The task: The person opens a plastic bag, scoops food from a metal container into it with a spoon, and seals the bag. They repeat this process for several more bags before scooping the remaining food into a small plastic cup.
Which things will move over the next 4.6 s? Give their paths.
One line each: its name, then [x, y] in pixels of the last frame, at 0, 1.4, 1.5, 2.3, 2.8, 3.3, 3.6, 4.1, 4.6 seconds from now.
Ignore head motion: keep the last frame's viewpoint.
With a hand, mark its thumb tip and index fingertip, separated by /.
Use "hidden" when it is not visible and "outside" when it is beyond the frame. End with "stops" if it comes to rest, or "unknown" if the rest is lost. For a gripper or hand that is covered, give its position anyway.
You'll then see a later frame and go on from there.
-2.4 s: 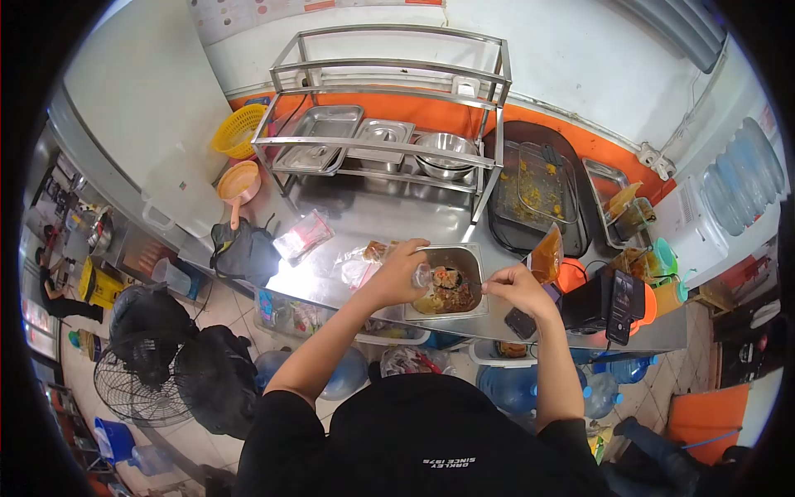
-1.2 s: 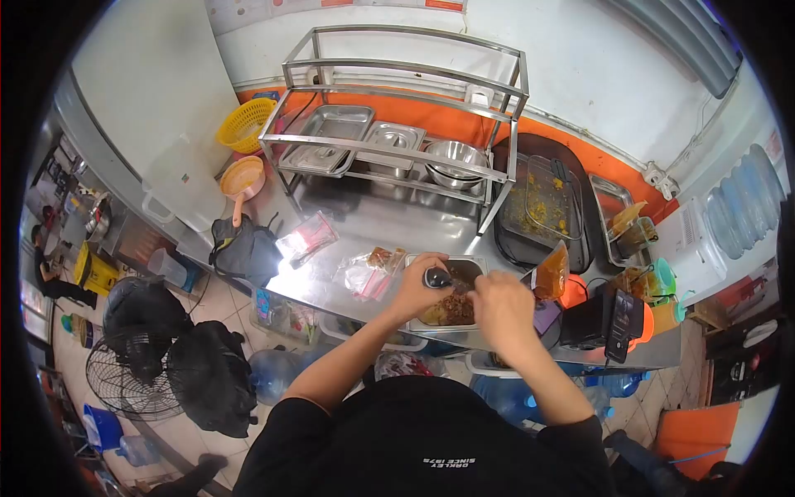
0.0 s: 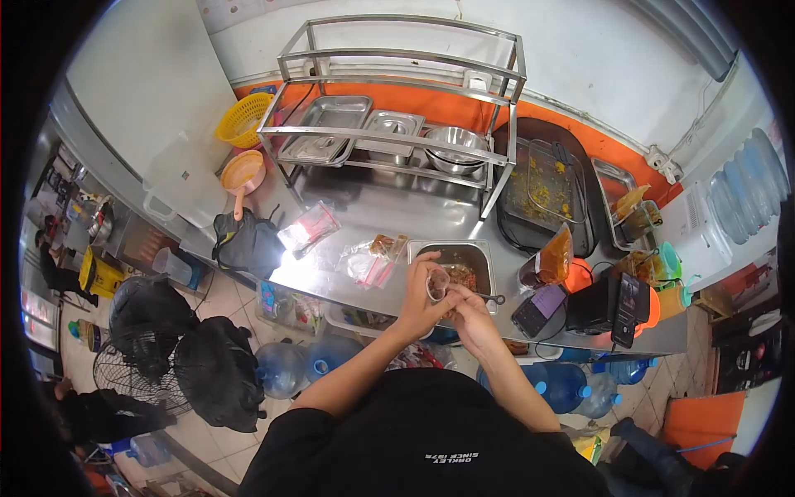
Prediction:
black measuring spoon with metal handle: [479, 296] [479, 296] [479, 296] [479, 296] [479, 296] [453, 285] [444, 281] [443, 282] [464, 289]
small clear zip bag: [437, 286] [449, 295] [447, 299] [448, 291] [446, 291] [437, 293] [359, 221] [369, 214] [369, 214]
small clear zip bag: hidden hidden hidden hidden hidden hidden hidden [368, 259] [434, 287]
left hand: [457, 291]/[441, 271] [432, 286]/[430, 273] [430, 286]/[434, 263] [448, 292]/[448, 297] [441, 277]/[444, 272] [431, 279]/[435, 281] [360, 222]/[361, 215] [375, 254]/[373, 251] [430, 281]/[430, 275]
right hand: [447, 292]/[440, 284] [468, 281]/[467, 276] [462, 288]/[455, 281] [457, 285]/[460, 284] [454, 280]/[457, 279] [452, 290]/[457, 291] [477, 286]/[479, 291] [455, 287]/[456, 287] [444, 288]/[444, 290]

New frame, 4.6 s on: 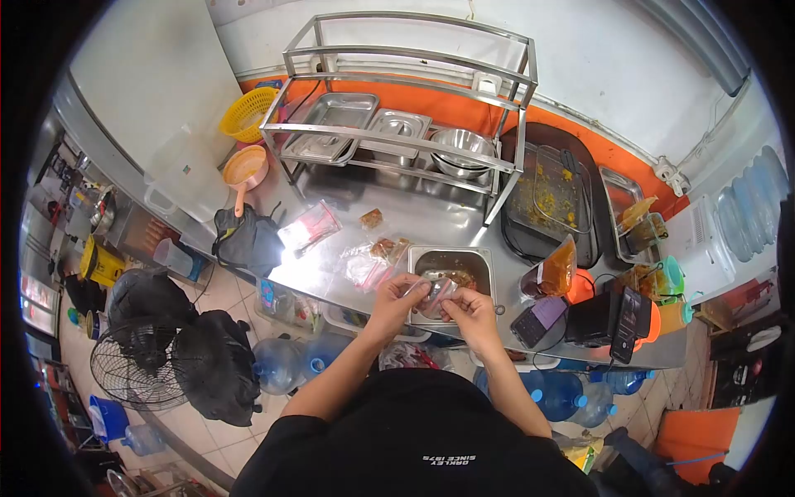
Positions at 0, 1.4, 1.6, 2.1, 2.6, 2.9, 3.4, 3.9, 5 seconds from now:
small clear zip bag: [434, 296] [452, 310] [448, 310] [449, 290] [451, 306] [442, 319] [448, 314] [449, 323] [414, 305]
left hand: [429, 289]/[430, 283] [445, 319]/[443, 310] [442, 305]/[438, 297] [440, 292]/[436, 290] [439, 295]/[439, 300] [437, 289]/[433, 304] [443, 323]/[436, 314] [449, 353]/[457, 285] [424, 314]/[415, 301]
right hand: [443, 297]/[444, 300] [453, 316]/[461, 311] [450, 318]/[452, 311] [459, 307]/[465, 298] [465, 299]/[467, 294] [460, 304]/[452, 304] [459, 310]/[466, 307] [448, 322]/[455, 316] [474, 300]/[480, 290]

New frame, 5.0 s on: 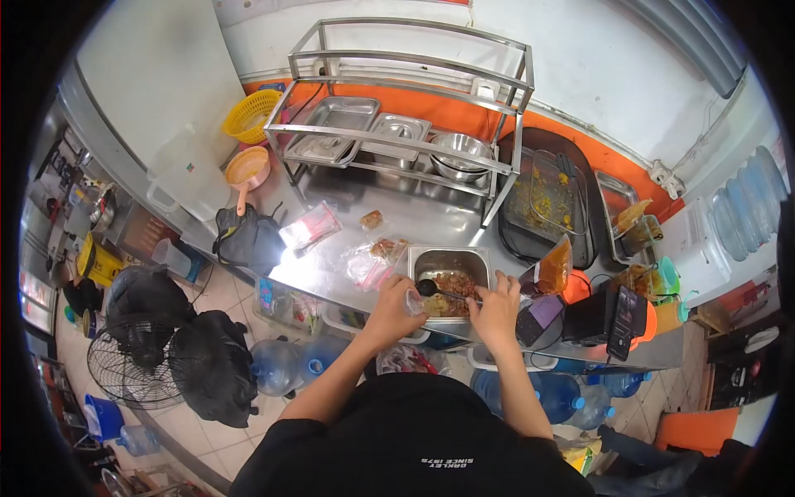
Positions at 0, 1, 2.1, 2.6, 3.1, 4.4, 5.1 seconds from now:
black measuring spoon with metal handle: [455, 294] [449, 283] [468, 308] [454, 306] [453, 306] [461, 308] [465, 303]
square metal food container: [451, 283] [453, 290] [457, 294] stops
small clear zip bag: [414, 302] [402, 306] [411, 321] stops
left hand: [423, 311]/[415, 297] [416, 316]/[410, 302] [425, 326]/[416, 313] stops
right hand: [473, 297]/[479, 287] [465, 304]/[461, 303] [477, 326]/[476, 324] [469, 320]/[462, 311] [473, 326]/[465, 317] [478, 326]/[474, 319] [479, 321]/[479, 322]

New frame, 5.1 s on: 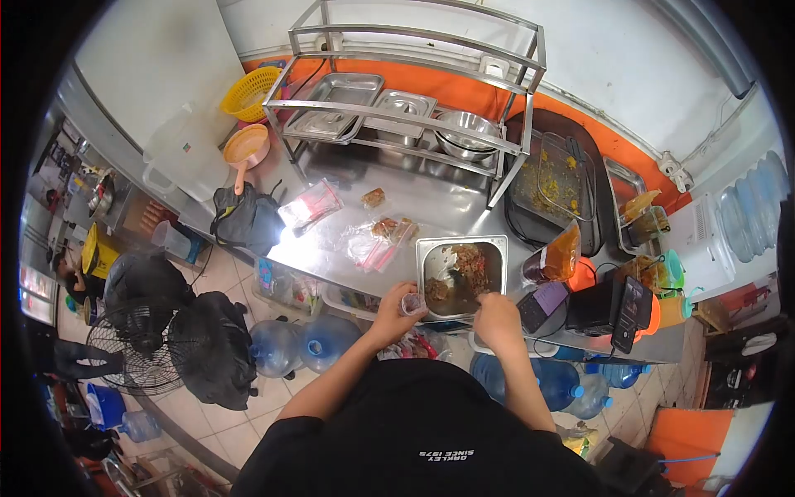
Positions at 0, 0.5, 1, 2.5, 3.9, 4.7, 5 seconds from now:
black measuring spoon with metal handle: [470, 287] [461, 290] [468, 299] [483, 284] [460, 271] [471, 280] [467, 282]
small clear zip bag: [411, 303] [412, 304] [416, 307] [409, 251] [433, 258] [419, 262] [434, 275]
left hand: [424, 308]/[417, 296] [425, 310]/[416, 297] [430, 312]/[421, 299] [418, 262]/[413, 246] [447, 263]/[442, 244] [439, 267]/[426, 255] [455, 287]/[435, 260]
right hand: [483, 306]/[483, 306] [479, 304]/[475, 303] [480, 317]/[480, 316] [487, 294]/[481, 290] [487, 275]/[495, 274] [485, 277]/[490, 274] [444, 282]/[434, 281]

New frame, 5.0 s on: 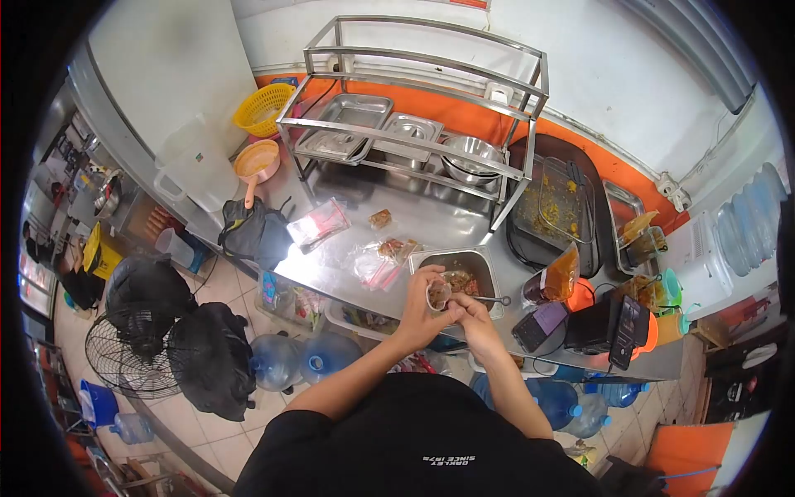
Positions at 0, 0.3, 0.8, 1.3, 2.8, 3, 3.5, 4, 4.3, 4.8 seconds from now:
small clear zip bag: [439, 294] [445, 302] [454, 318] [447, 313] [454, 334] [457, 318] [451, 301] [450, 300] [449, 299] [449, 311]
left hand: [459, 305]/[440, 280] [438, 299]/[428, 276] [445, 309]/[446, 312] [428, 295]/[430, 291] [448, 336]/[459, 327] [454, 324]/[454, 321] [442, 297]/[443, 301] [451, 315]/[453, 295] [439, 286]/[441, 281] [448, 298]/[451, 296]
right hand: [448, 301]/[439, 300] [458, 302]/[455, 301] [465, 311]/[463, 310] [471, 308]/[476, 310] [453, 321]/[450, 317] [487, 288]/[488, 282] [455, 307]/[457, 305] [477, 296]/[472, 299] [473, 296]/[469, 297] [457, 302]/[461, 301]

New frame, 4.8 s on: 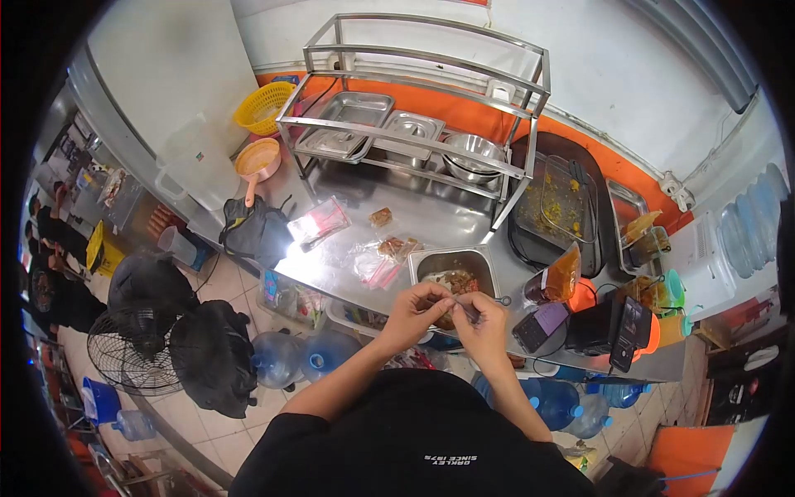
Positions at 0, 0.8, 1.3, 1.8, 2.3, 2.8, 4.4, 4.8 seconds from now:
small clear zip bag: [448, 311] [362, 205] stops
small clear zip bag: hidden [372, 265] [438, 295] [445, 302] [436, 328] [447, 318] hidden hidden
left hand: [447, 298]/[449, 296] [371, 259]/[369, 248] [434, 304]/[433, 294] [436, 301]/[427, 290] [439, 326]/[430, 331] [426, 330]/[420, 322] [434, 355]/[427, 351] [412, 356]/[409, 352]
right hand: [456, 302]/[460, 301] [473, 311]/[475, 316] [446, 300]/[444, 299] [449, 312]/[449, 314] [436, 334]/[437, 332] [449, 327]/[453, 323] [523, 301]/[525, 296] [526, 303]/[528, 298]

